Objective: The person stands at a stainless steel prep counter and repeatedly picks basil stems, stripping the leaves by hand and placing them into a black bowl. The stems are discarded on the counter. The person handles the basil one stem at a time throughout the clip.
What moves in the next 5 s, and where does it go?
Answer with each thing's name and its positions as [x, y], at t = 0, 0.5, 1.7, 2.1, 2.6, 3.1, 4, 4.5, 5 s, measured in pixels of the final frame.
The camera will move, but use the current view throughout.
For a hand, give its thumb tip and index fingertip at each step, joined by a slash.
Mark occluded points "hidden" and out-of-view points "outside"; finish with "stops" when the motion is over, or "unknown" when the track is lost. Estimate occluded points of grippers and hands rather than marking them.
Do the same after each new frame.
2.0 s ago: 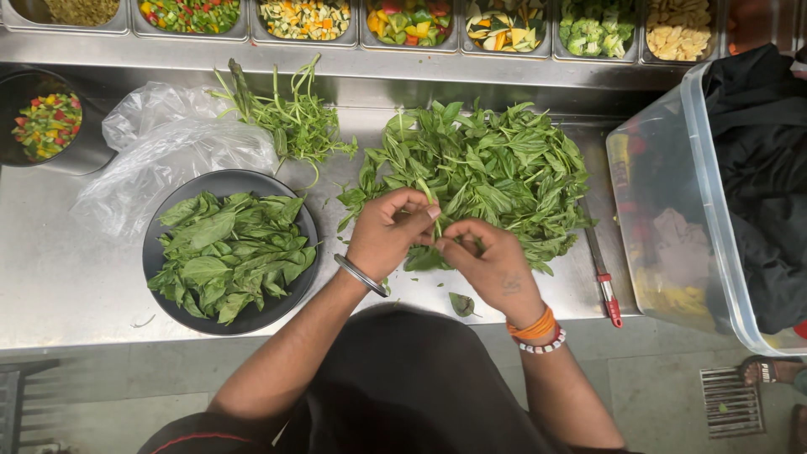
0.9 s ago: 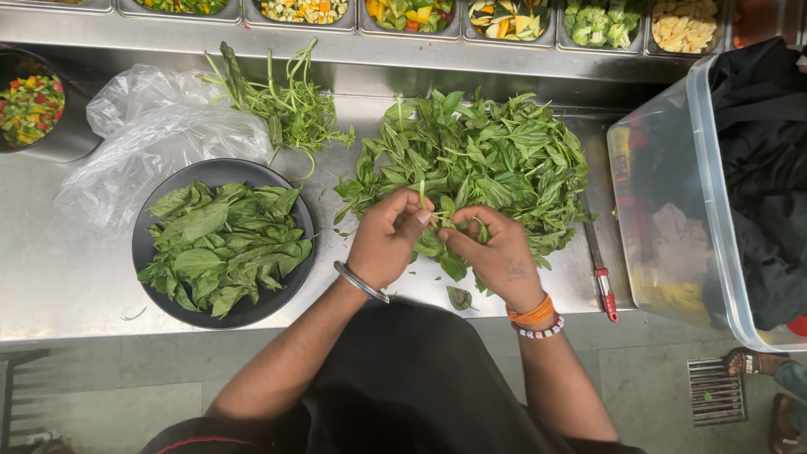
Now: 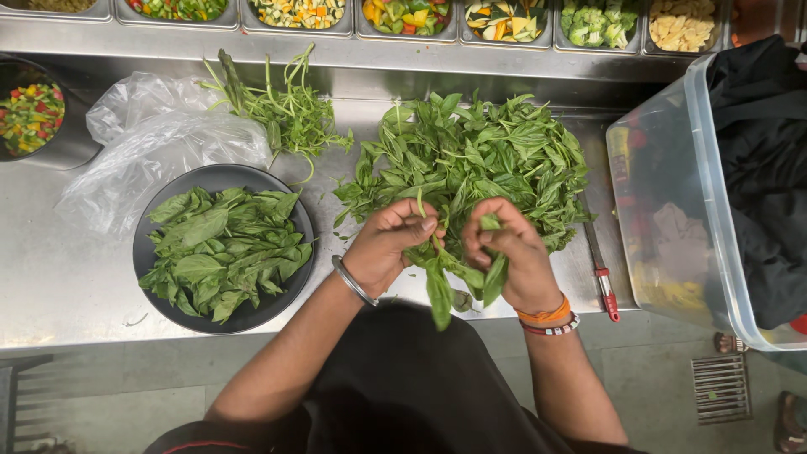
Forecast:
basil sprig: [436, 250] [435, 246] [431, 240] [384, 210] [378, 217] [394, 248] [408, 234] [417, 245] [412, 252]
handful of basil leaves: [494, 270] hidden hidden hidden [451, 281] [521, 241] [529, 240] [485, 253] [484, 258]
long basil leaf: [439, 298] [445, 299] [418, 285] [418, 285] [452, 298] hidden hidden hidden hidden
left hand: [429, 223]/[434, 218] [433, 228]/[434, 227] [427, 228]/[421, 225] [377, 197]/[370, 195] [367, 205]/[368, 200] [385, 231]/[387, 224] [396, 221]/[397, 216] [410, 233]/[411, 227] [411, 236]/[410, 232]
right hand: [481, 237]/[478, 220] [453, 243]/[454, 230] [457, 251]/[455, 250] [468, 266]/[461, 257] [442, 281]/[437, 276] [483, 246]/[481, 237] [538, 210]/[529, 214] [457, 260]/[453, 247] [465, 245]/[457, 241]

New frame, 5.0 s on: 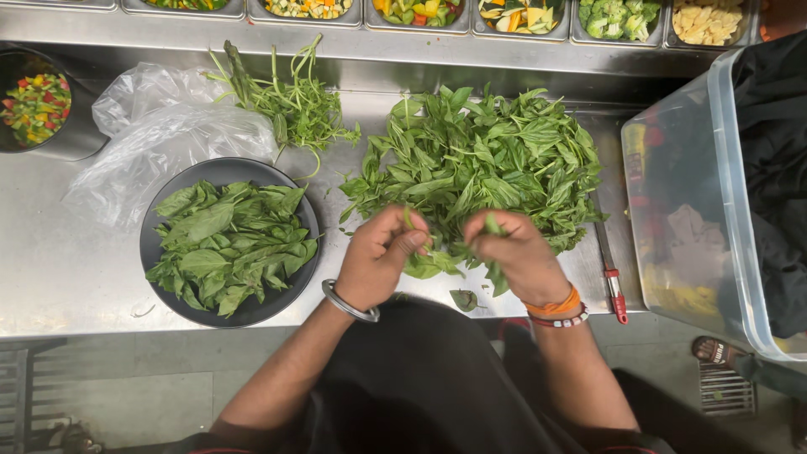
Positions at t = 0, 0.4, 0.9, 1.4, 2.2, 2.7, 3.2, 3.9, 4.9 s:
basil sprig: [422, 251] [410, 217] [416, 221] [417, 225] [421, 213] [429, 225] [432, 229] [432, 241] [431, 237]
handful of basil leaves: [496, 259] [494, 271] [469, 252] [470, 240] [462, 248] [457, 260] [456, 270] [493, 268] [473, 278]
left hand: [421, 234]/[421, 230] [402, 215]/[401, 209] [403, 214]/[402, 211] [410, 218]/[406, 214] [417, 212]/[417, 206] [421, 224]/[420, 217] [423, 227]/[421, 221] [418, 230]/[417, 224] [410, 230]/[410, 225]
right hand: [477, 245]/[468, 240] [489, 233]/[481, 232] [446, 235]/[444, 227] [452, 234]/[457, 244] [441, 239]/[442, 225] [434, 240]/[427, 232] [452, 239]/[456, 241] [472, 249]/[463, 242] [461, 247]/[451, 244]

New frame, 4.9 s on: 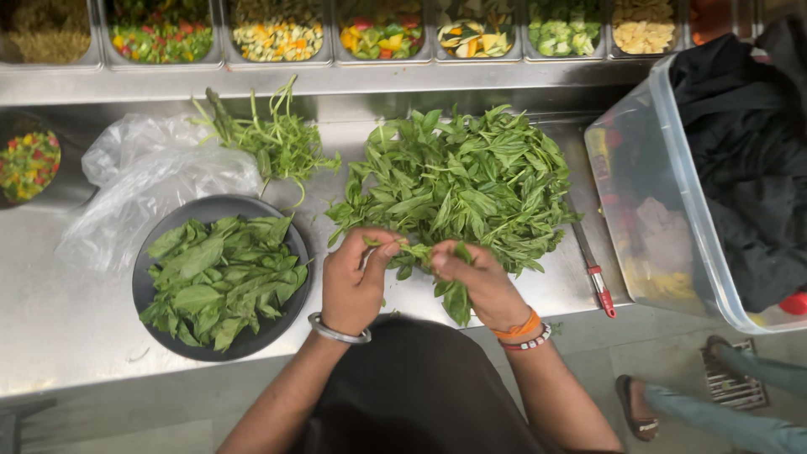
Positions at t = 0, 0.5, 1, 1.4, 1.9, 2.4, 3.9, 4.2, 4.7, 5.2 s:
basil sprig: [411, 251] [373, 226] [337, 203] [309, 185] hidden hidden hidden hidden hidden hidden
basil sprig: hidden hidden hidden hidden hidden hidden [498, 201] [497, 221] [539, 196] [552, 201]
handful of basil leaves: [455, 288] [481, 296] [507, 304] [482, 298] [350, 285] [192, 284] hidden hidden hidden hidden
right hand: [441, 258]/[432, 256] [432, 272]/[419, 264] [510, 272]/[503, 278] [487, 266]/[482, 270] [335, 251]/[334, 258] [204, 287]/[171, 244] [541, 199]/[537, 191] [531, 206]/[527, 199] [565, 199]/[547, 185] [576, 180]/[551, 165]

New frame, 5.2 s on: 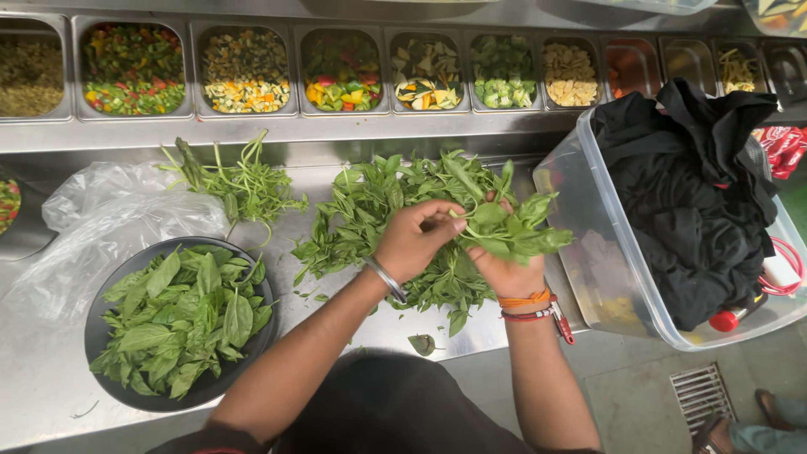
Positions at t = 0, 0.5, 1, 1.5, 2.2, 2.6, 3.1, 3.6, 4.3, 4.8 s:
basil sprig: [499, 228] [433, 201] [409, 253] [429, 287] [421, 264] [420, 297] [416, 265] [407, 285] [406, 279] [394, 292]
handful of basil leaves: hidden hidden hidden hidden hidden hidden [489, 267] [474, 275] [452, 286] [429, 291]
left hand: [461, 226]/[463, 216] [399, 199]/[398, 194] [399, 242]/[395, 239] [415, 259]/[412, 260] [406, 263]/[403, 265] [411, 279]/[409, 276] [387, 254]/[392, 250] [400, 269]/[398, 262] [401, 257]/[392, 261] [398, 261]/[390, 264]
right hand: [518, 210]/[496, 199] [501, 224]/[498, 221] [419, 248]/[412, 237] [443, 248]/[434, 251] [443, 263]/[440, 249] [428, 286]/[422, 286] [488, 253]/[477, 253] [413, 290]/[409, 286] [425, 286]/[425, 271] [403, 284]/[405, 271]

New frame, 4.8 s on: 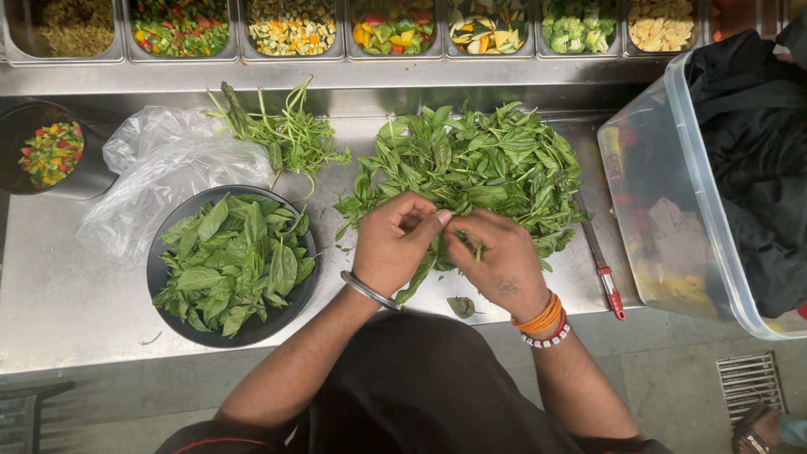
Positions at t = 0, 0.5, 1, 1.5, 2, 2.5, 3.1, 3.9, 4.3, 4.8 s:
basil sprig: [438, 248] [436, 249] [477, 275] [471, 282] [440, 284] [440, 284] [437, 282] [436, 257] [438, 276] [444, 264]
handful of basil leaves: [475, 250] [477, 254] [486, 256] [495, 258] [504, 260] [501, 263] [506, 261] [464, 256] [487, 273] [525, 239]
left hand: [444, 216]/[435, 218] [443, 217]/[435, 220] [455, 234]/[448, 229] [455, 238]/[450, 240] [458, 228]/[458, 219] [466, 232]/[468, 239] [444, 217]/[451, 220] [437, 206]/[444, 184] [456, 246]/[450, 248] [453, 237]/[450, 242]
right hand: [449, 240]/[451, 227] [451, 246]/[448, 225] [474, 238]/[463, 233] [489, 238]/[477, 235] [498, 232]/[488, 225] [494, 236]/[484, 232] [508, 226]/[501, 234] [438, 250]/[437, 240] [470, 244]/[464, 244] [535, 216]/[525, 213]

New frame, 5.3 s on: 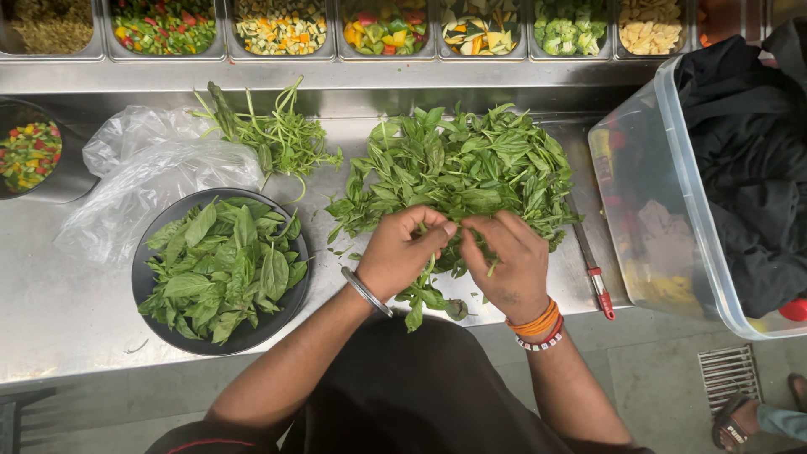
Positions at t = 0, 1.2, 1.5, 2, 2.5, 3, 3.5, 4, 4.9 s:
basil sprig: [429, 272] [430, 287] [422, 283] [420, 282] [419, 289] [419, 253] [418, 246] [432, 260] [413, 252]
handful of basil leaves: [489, 261] [498, 256] [493, 255] [485, 259] [493, 265] [483, 281] [457, 262] [469, 277] [493, 277]
left hand: [453, 230]/[451, 235] [454, 239]/[452, 237] [445, 232]/[449, 239] [442, 233]/[445, 242] [444, 237]/[446, 247] [411, 200]/[414, 204] [405, 196]/[405, 191] [431, 264]/[439, 233] [412, 223]/[418, 223]
right hand: [467, 235]/[469, 224] [493, 233]/[485, 229] [509, 226]/[490, 232] [478, 230]/[461, 224] [492, 242]/[486, 245] [471, 244]/[470, 255] [429, 253]/[425, 251] [454, 240]/[449, 248] [487, 235]/[493, 249]

